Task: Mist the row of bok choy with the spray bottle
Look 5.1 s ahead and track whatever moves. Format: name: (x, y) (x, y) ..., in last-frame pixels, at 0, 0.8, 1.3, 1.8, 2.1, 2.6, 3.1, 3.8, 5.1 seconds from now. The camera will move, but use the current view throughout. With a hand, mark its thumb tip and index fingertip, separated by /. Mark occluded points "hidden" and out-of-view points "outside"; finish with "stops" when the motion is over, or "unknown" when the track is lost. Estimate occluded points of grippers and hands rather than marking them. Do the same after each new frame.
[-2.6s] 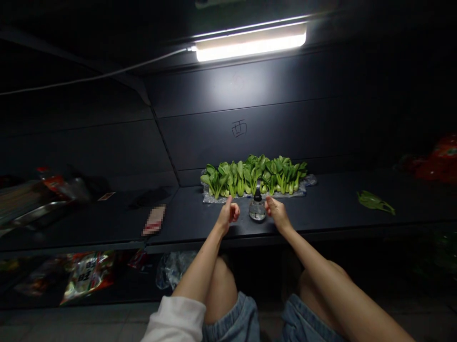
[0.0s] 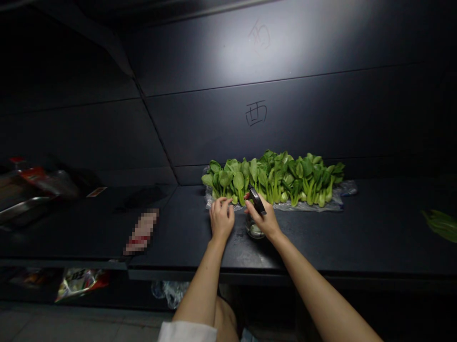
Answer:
clear spray bottle with black trigger head: (256, 216) (247, 218) (245, 217) (244, 218) (243, 217) (243, 216) (243, 216) (245, 214) (253, 214)
left hand: (230, 206)/(232, 201) (224, 209)/(224, 198) (219, 209)/(221, 197) (219, 209)/(220, 197) (219, 209)/(220, 198) (220, 208)/(221, 197) (221, 207)/(222, 197) (220, 204)/(223, 196) (246, 181)/(246, 187)
right hand: (246, 201)/(245, 198) (235, 205)/(235, 203) (233, 205)/(232, 204) (231, 205)/(232, 204) (230, 204)/(232, 203) (231, 202)/(232, 202) (231, 202)/(232, 202) (235, 199)/(236, 201) (242, 201)/(240, 199)

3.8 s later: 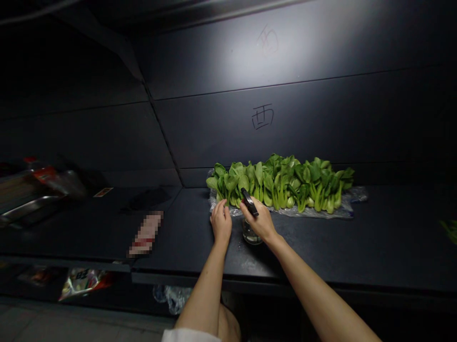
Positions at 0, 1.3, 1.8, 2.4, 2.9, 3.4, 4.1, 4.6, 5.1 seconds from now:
left hand: (225, 208)/(228, 200) (253, 185)/(252, 192) (230, 194)/(234, 192) (226, 202)/(228, 195) (231, 208)/(231, 197) stops
right hand: (241, 204)/(241, 206) (248, 206)/(246, 204) (248, 204)/(247, 205) (246, 204)/(244, 204) (244, 204)/(242, 205) (242, 204)/(242, 205) (237, 209)/(235, 209) stops

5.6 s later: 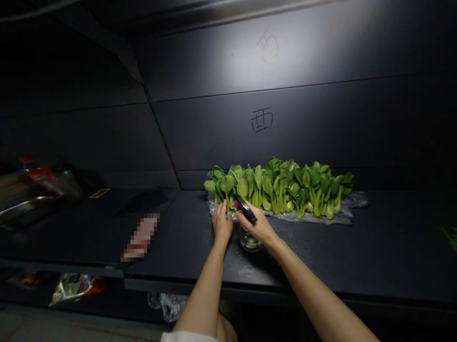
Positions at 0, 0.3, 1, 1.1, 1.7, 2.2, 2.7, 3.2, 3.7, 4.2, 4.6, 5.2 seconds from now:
clear spray bottle with black trigger head: (249, 226) (254, 223) (259, 224) (259, 224) (260, 223) (262, 223) (265, 223) (271, 220) (275, 220) (279, 219) stops
left hand: (228, 213)/(226, 200) (229, 213)/(226, 200) (230, 214)/(224, 199) (230, 214)/(225, 199) (230, 215)/(225, 199) (229, 214)/(225, 200) (230, 214)/(226, 199) (230, 214)/(226, 199) (231, 214)/(227, 199) (233, 215)/(231, 199) (233, 214)/(230, 199) (241, 213)/(241, 200)
right hand: (236, 213)/(233, 207) (244, 207)/(243, 207) (252, 203)/(250, 208) (252, 203)/(251, 209) (251, 209)/(250, 203) (255, 206)/(253, 203) (257, 204)/(256, 204) (263, 203)/(262, 202) (267, 202)/(265, 201) (270, 202)/(270, 199) (270, 205)/(270, 199) (273, 205)/(272, 201)

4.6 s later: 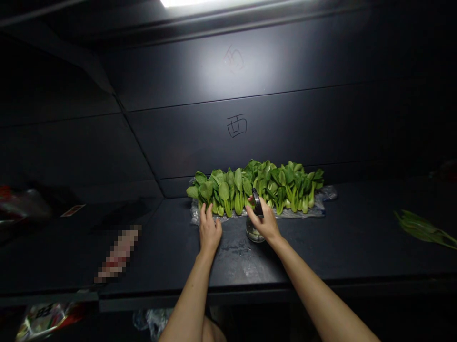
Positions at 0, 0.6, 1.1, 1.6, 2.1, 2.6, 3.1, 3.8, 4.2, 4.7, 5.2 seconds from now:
clear spray bottle with black trigger head: (256, 219) (257, 220) (264, 220) (265, 218) (265, 216) (260, 217) (259, 221) (265, 225) (273, 221) (281, 220) (284, 216)
left hand: (215, 219)/(213, 204) (223, 217)/(223, 204) (239, 217)/(241, 205) stops
right hand: (248, 207)/(248, 200) (250, 206)/(250, 202) (256, 205)/(255, 202) (257, 202)/(256, 202) (256, 201)/(255, 199) (251, 202)/(249, 199) (247, 205)/(247, 205) (254, 208)/(253, 207) (265, 205)/(264, 204) (272, 202)/(271, 200) (272, 202)/(273, 198)

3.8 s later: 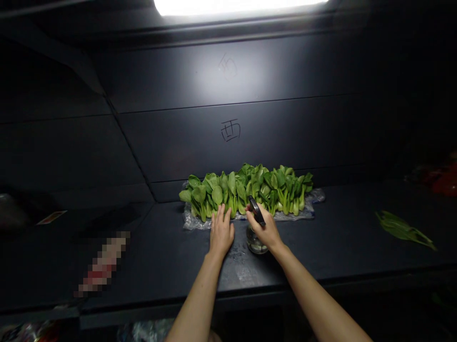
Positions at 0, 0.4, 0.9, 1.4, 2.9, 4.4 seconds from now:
clear spray bottle with black trigger head: (258, 228) (266, 224) (273, 222) (276, 218) (291, 222) (285, 219)
left hand: (229, 223)/(231, 209) (229, 223)/(231, 208) (236, 221)/(240, 206) (250, 216)/(257, 204) (246, 220)/(253, 206) (245, 220)/(252, 206)
right hand: (248, 211)/(246, 210) (258, 208)/(257, 207) (265, 205)/(263, 203) (264, 205)/(266, 201) (280, 210)/(278, 204) (274, 208)/(272, 202)

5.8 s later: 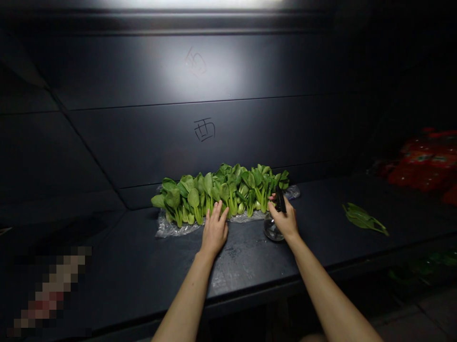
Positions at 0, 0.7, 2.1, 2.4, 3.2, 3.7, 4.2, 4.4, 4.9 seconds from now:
clear spray bottle with black trigger head: (276, 217) (270, 217) (264, 226) (260, 226) (244, 225) (238, 225) (233, 225) (227, 225) (215, 226)
left hand: (222, 222)/(229, 208) (222, 222)/(228, 208) (218, 220)/(221, 206) (208, 223)/(210, 209) (193, 225)/(188, 214) (192, 226)/(187, 213) (184, 225)/(176, 213) (179, 227)/(172, 214) (175, 229)/(170, 216)
right hand: (270, 201)/(270, 198) (260, 204)/(261, 200) (252, 213)/(250, 208) (250, 213)/(248, 209) (235, 212)/(234, 207) (230, 214)/(229, 208) (224, 213)/(223, 208) (219, 213)/(218, 208) (207, 213)/(207, 209)

